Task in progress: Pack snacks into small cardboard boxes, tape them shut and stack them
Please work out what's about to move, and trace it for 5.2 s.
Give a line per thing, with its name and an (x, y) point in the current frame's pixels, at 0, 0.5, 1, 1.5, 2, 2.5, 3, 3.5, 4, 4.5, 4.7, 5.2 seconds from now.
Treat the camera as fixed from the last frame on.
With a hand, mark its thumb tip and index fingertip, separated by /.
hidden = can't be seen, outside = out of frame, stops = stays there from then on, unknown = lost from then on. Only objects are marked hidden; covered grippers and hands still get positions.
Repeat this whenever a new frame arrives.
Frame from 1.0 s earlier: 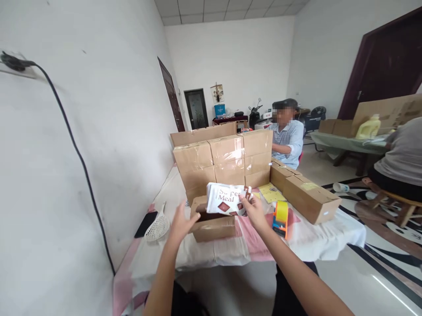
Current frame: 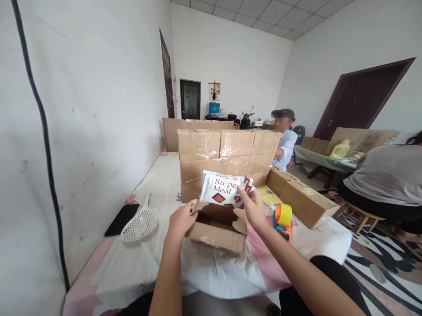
white Super Meal snack pouches: (226, 190) (230, 198) (229, 197) (224, 204) (230, 209) (231, 211) stops
small cardboard box with torn flaps: (218, 228) (220, 230) (220, 221) (224, 226) (228, 221) (228, 221) (231, 218) (231, 223) (227, 224) (230, 220) (235, 222) (240, 227)
left hand: (195, 213)/(196, 203) (203, 206)/(198, 210) (205, 206)/(200, 210) (215, 216)/(210, 210) (216, 212)/(212, 206) (212, 211)/(209, 208) (213, 209)/(210, 210) (215, 213)/(212, 218) (211, 213)/(211, 203) (213, 210)/(210, 197) (214, 208)/(208, 192) (208, 208)/(219, 204)
right hand: (239, 187)/(239, 194) (252, 197)/(246, 198) (247, 194)/(244, 197) (243, 200)/(244, 202) (255, 209)/(247, 205) (255, 217)/(253, 219) (258, 203)/(257, 213) unknown

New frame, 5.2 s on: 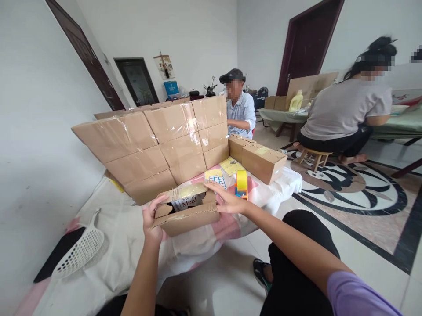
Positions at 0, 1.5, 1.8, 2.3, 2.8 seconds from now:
small cardboard box with torn flaps: (189, 212) (193, 206) (195, 205) (194, 208) (194, 208)
orange and blue dispenser with yellow tape: (241, 184) (244, 189) (244, 190) (254, 199) (256, 186)
left hand: (144, 207)/(166, 195) (195, 206)/(190, 195) (197, 205)/(190, 193) (235, 210)/(233, 209) (248, 213)/(242, 219)
right hand: (210, 211)/(202, 186) (240, 185)/(242, 183) (238, 186)/(243, 186) (255, 192)/(239, 191) (258, 177)/(246, 180)

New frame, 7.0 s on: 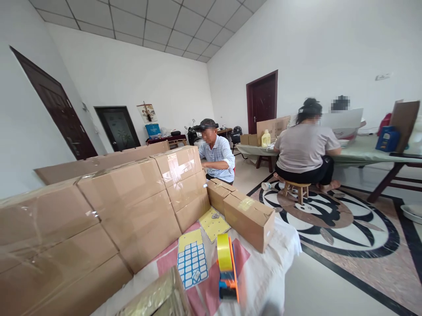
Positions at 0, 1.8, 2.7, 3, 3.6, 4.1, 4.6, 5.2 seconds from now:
small cardboard box with torn flaps: (155, 300) (155, 300) (168, 307) stops

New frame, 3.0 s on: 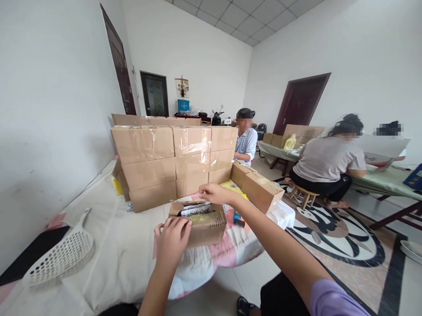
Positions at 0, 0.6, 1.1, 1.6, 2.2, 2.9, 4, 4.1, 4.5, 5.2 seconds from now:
small cardboard box with torn flaps: (196, 224) (195, 224) (196, 223) (196, 224) (195, 223) (195, 224) (196, 224) (195, 225) (193, 223) (183, 222)
strip of clear tape: (194, 204) (197, 207) (198, 206) (201, 211) (204, 209) (200, 211) (199, 215) (198, 215) (198, 212) (203, 210)
left hand: (188, 222)/(190, 224) (200, 226)/(194, 211) (199, 226)/(192, 218) (191, 221)/(192, 217) (192, 220)/(192, 213) (191, 220)/(193, 217) (196, 225)/(199, 218) (198, 225)/(200, 219) (200, 226)/(205, 223) (195, 231)/(202, 225)
right hand: (200, 196)/(203, 199) (205, 206)/(203, 208) (203, 202)/(205, 201) (205, 206)/(208, 206) (214, 200)/(216, 201) (202, 198)/(202, 203) (194, 209)/(199, 210) (194, 210)/(199, 209) (196, 206)/(206, 195) (214, 206)/(213, 202)

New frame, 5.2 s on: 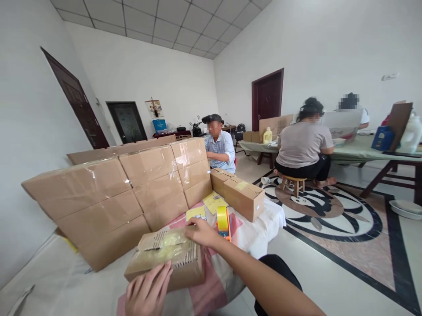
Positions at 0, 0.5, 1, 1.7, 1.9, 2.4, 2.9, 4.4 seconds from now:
small cardboard box with torn flaps: (166, 259) (169, 259) (191, 248) (298, 207) (287, 215) (269, 215) (245, 198) (233, 193)
strip of clear tape: (171, 246) (172, 248) (184, 231) hidden hidden hidden hidden hidden
left hand: (162, 278)/(172, 267) (174, 286)/(179, 272) (190, 288)/(199, 275) (202, 284)/(207, 271) (202, 283)/(206, 272) (215, 284)/(212, 266) (215, 283)/(212, 266) unknown
right hand: (185, 235)/(185, 230) (194, 290)/(195, 232) (219, 275)/(221, 229) (313, 223)/(337, 197) (303, 230)/(320, 206) (278, 231)/(295, 210) (248, 210)/(261, 196) (172, 245)/(167, 241)

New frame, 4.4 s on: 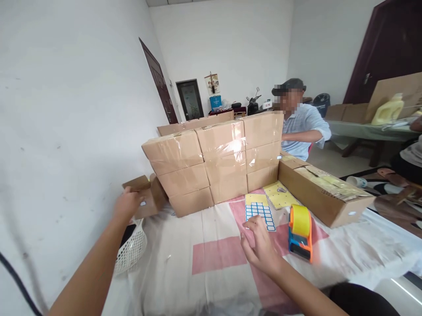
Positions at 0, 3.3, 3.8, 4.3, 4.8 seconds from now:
small plain cardboard box: hidden (209, 269) (201, 270) stops
yellow snack carton: hidden (210, 263) (198, 265) (198, 265) hidden

